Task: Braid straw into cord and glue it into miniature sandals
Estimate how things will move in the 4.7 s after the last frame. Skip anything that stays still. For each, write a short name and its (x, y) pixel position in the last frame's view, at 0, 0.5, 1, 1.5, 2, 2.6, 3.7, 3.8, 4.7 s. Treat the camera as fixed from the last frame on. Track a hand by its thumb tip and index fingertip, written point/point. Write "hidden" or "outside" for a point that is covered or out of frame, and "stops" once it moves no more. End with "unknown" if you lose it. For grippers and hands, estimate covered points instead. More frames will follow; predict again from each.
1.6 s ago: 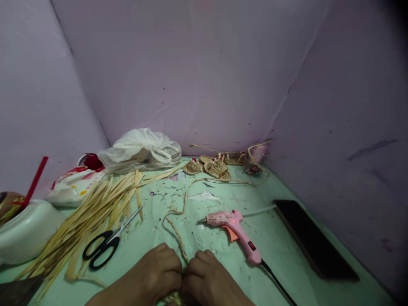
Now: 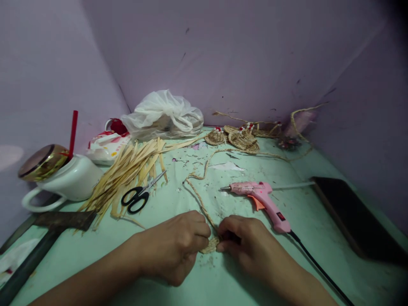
coiled straw sandal sole with trailing braided cord: (210, 245) (210, 246) (213, 244) (208, 236) (212, 246) (215, 222) (202, 225) (202, 225) (209, 232)
left hand: (192, 253)/(197, 262) (198, 254)/(197, 261) (199, 246)/(200, 253) (195, 244)/(199, 245) (195, 249)/(201, 253) (185, 227)/(197, 222) (216, 236)/(209, 245) (216, 238)/(209, 245) (197, 224)/(197, 230)
right hand: (224, 245)/(221, 245) (223, 245)/(222, 245) (228, 245)/(228, 243) (222, 222)/(228, 238) (216, 238)/(214, 241) (227, 234)/(215, 234) (206, 238)/(212, 245) (207, 238)/(212, 246) (229, 234)/(216, 232)

